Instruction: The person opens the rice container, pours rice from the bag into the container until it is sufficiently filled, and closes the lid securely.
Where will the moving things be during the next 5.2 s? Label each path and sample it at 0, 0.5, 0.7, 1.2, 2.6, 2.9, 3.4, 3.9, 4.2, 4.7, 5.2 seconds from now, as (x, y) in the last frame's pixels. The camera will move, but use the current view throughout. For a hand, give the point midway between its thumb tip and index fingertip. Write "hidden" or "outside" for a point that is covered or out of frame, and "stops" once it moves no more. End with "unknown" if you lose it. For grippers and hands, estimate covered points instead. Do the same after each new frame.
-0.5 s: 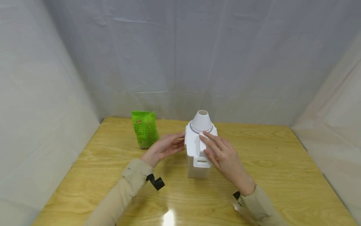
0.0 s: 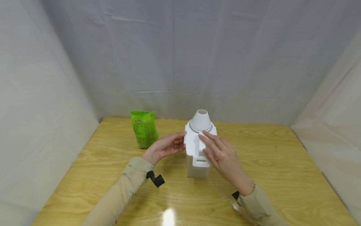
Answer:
left hand: (181, 134) (181, 135) (182, 135) (181, 133) (187, 137) (188, 140) stops
right hand: (197, 142) (197, 142) (197, 142) (197, 142) (197, 142) (197, 142) (197, 142) (197, 142) (200, 142) (215, 135) (213, 136)

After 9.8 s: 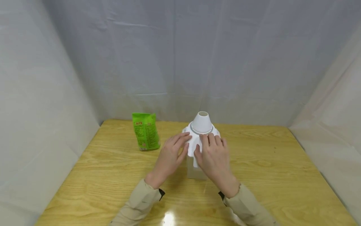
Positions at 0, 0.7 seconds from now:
left hand: (185, 139) (178, 133)
right hand: (195, 140) (202, 133)

